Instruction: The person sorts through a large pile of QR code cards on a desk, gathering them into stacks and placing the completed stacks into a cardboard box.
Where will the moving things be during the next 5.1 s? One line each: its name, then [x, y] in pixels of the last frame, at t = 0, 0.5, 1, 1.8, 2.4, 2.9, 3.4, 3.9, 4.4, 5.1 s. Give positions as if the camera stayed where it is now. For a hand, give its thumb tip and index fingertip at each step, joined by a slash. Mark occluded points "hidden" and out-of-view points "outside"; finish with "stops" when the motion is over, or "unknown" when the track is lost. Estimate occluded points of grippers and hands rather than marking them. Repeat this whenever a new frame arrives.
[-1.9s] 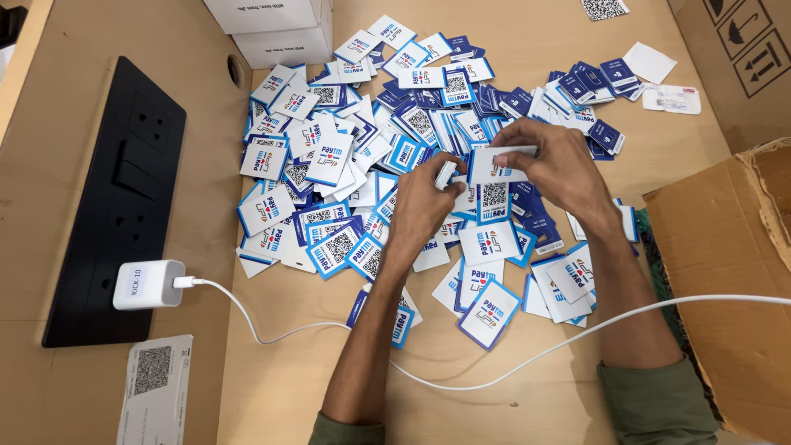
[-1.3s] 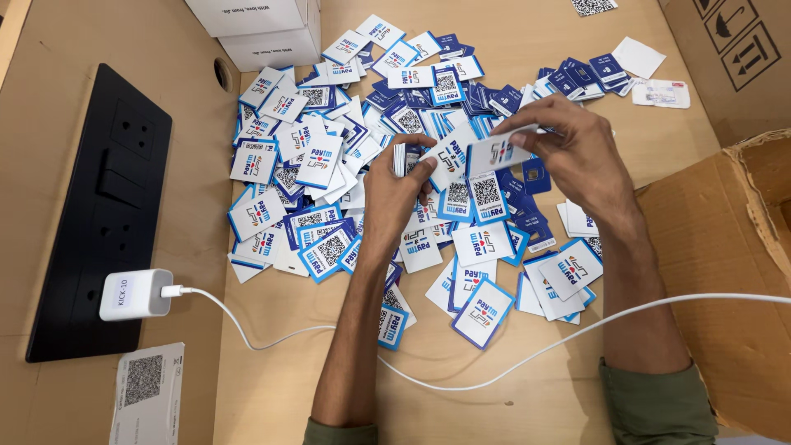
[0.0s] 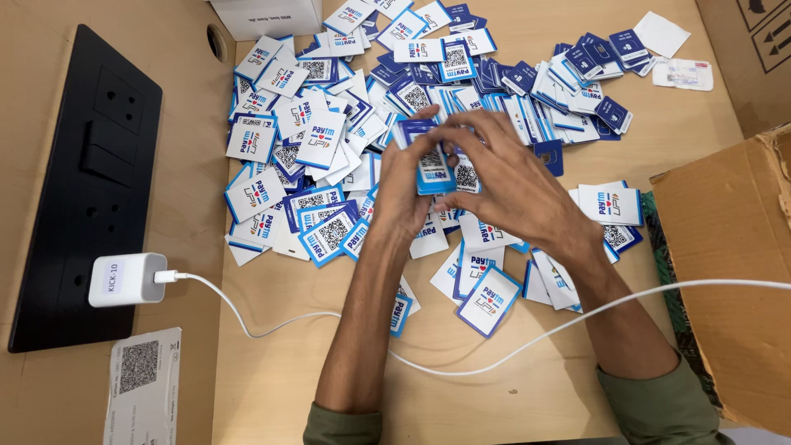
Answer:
stack of QR code cards: [426, 157] [428, 147] [443, 152] [462, 173] [454, 178] [401, 138] [403, 134] [391, 134] [398, 133] [401, 137]
blue-edged QR code card: [499, 179] [499, 179] [497, 177] [470, 169] [460, 179] hidden hidden hidden hidden hidden
small bunch of white Paytm UPI cards: [487, 231] [487, 231] [487, 231] [487, 231] [487, 231] [487, 231] [478, 219] [451, 202] [441, 204] [437, 202]
left hand: [434, 134]/[440, 109] [445, 119]/[454, 99] [455, 154]/[460, 143] [452, 114]/[488, 127] [464, 115]/[478, 144] [409, 94]/[415, 98] [403, 81]/[414, 82] [393, 85]/[403, 77] [398, 88]/[408, 75] [401, 92]/[412, 79]
right hand: [440, 213]/[437, 138] [495, 160]/[497, 97] [487, 195]/[499, 143] [469, 154]/[478, 114] [454, 225]/[455, 138] [489, 204]/[487, 174] [481, 219]/[481, 193] [455, 203]/[470, 184] [411, 248]/[441, 201] [474, 215]/[457, 187]

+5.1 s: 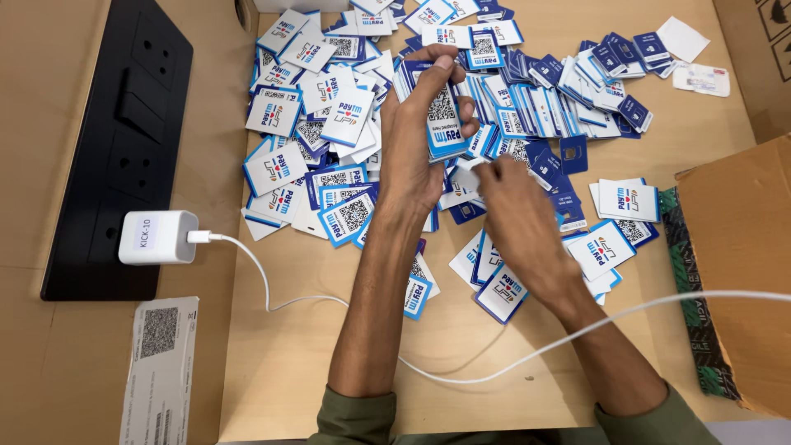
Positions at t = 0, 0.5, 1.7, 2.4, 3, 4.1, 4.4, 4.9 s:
stack of QR code cards: [438, 111] [454, 119] [505, 144] [459, 117] [415, 114] [426, 119] [428, 119] [486, 137]
small bunch of white Paytm UPI cards: [468, 178] [540, 121] hidden hidden hidden hidden hidden hidden
small bunch of blue QR code cards: hidden hidden hidden [510, 149] [510, 149] [495, 149] [518, 124] [526, 115]
left hand: [444, 64]/[454, 54] [434, 71]/[453, 69] [531, 132]/[532, 128] [461, 73]/[467, 62] [427, 85]/[414, 63] [438, 93]/[431, 69] [438, 90]/[433, 68] [488, 91]/[494, 96]
right hand: [494, 201]/[480, 171] [544, 121]/[553, 98] [503, 199]/[509, 95] [523, 155]/[543, 63] [514, 170]/[528, 139] [487, 177]/[517, 136] [497, 146]/[535, 118] [505, 127]/[528, 118]

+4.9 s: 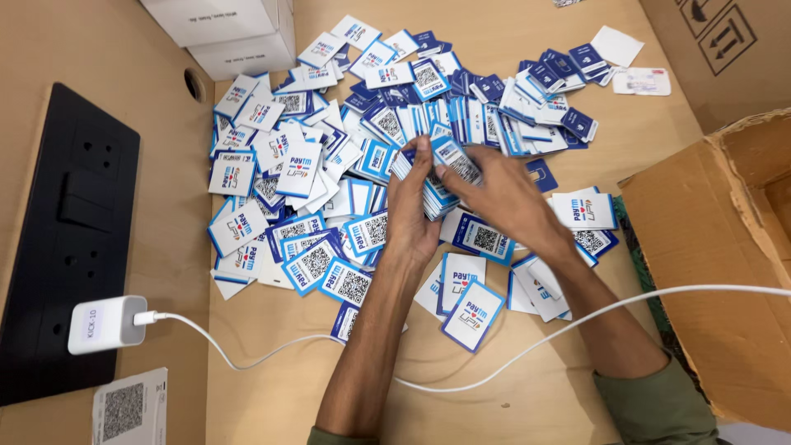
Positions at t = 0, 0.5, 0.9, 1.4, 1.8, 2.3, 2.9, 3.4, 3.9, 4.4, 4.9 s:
stack of QR code cards: [429, 183] [438, 181] [424, 180] [421, 183] [418, 181] [426, 180] [423, 190] [449, 192] [448, 194] [455, 192] [456, 195]
small bunch of blue QR code cards: [455, 162] [465, 165] [454, 164] [454, 162] [435, 171] [432, 172] hidden hidden hidden hidden hidden
left hand: [420, 143]/[430, 145] [446, 145]/[443, 137] [421, 141]/[428, 135] [398, 142]/[422, 131] [427, 151]/[424, 134] [432, 160]/[426, 137] [431, 168]/[433, 146] [461, 165]/[474, 176] [454, 158]/[474, 176] [463, 169]/[481, 175] [453, 163]/[482, 183]
right hand: [442, 173]/[468, 157] [445, 178]/[468, 163] [467, 170]/[459, 147] [475, 166]/[472, 146] [453, 177]/[455, 161] [446, 180]/[445, 160] [443, 244]/[440, 137] [457, 241]/[453, 148] [456, 244]/[456, 164] [455, 240]/[454, 148] [458, 246]/[458, 153]

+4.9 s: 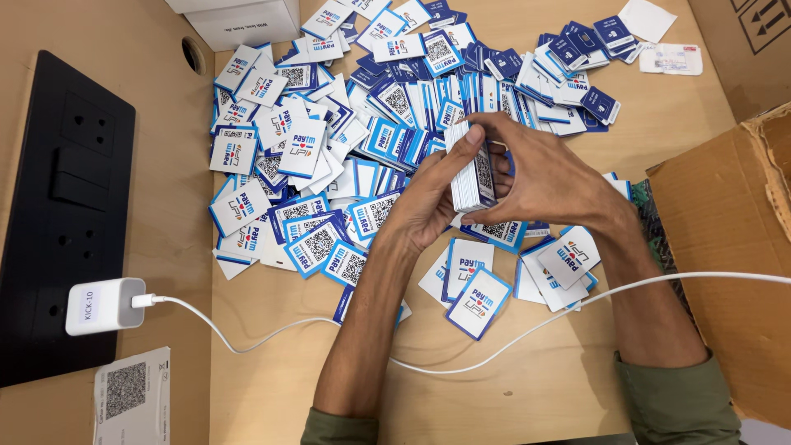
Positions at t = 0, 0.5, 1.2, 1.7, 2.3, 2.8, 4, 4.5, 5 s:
stack of QR code cards: [471, 168] [483, 160] [378, 133] [356, 137] [360, 137] [394, 146] [448, 167] [461, 169] [468, 163]
small bunch of blue-edged Paytm logo cards: hidden hidden [462, 162] [446, 154] [461, 146] [501, 130] [468, 177] hidden hidden
left hand: [470, 132]/[500, 155] [501, 159]/[514, 152] [362, 94]/[381, 85] [349, 101]/[351, 88] [355, 107]/[353, 87] [391, 118]/[389, 98] [455, 127]/[467, 114] [471, 133]/[489, 141] [477, 131]/[495, 135]
right hand: [471, 223]/[475, 121] [488, 218]/[483, 112] [500, 155]/[498, 115] [443, 182]/[461, 138] [457, 174]/[478, 134] [493, 151]/[521, 120] [467, 240]/[456, 106] [471, 221]/[466, 124] [483, 216]/[466, 114]

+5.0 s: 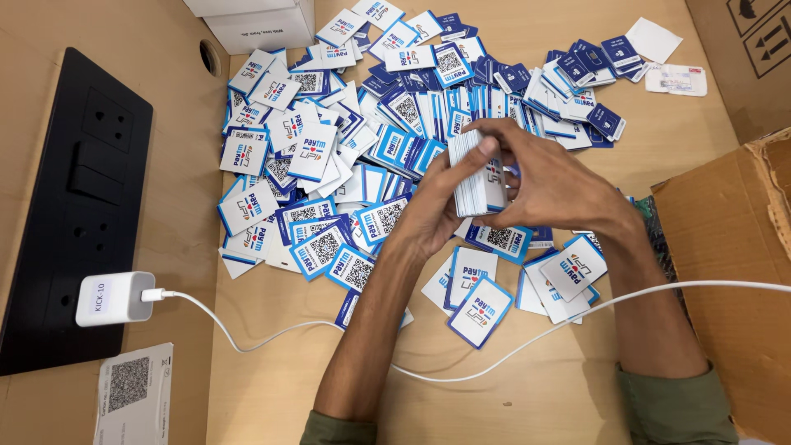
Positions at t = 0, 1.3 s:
left hand: [486, 144]/[502, 149] [513, 181]/[515, 158]

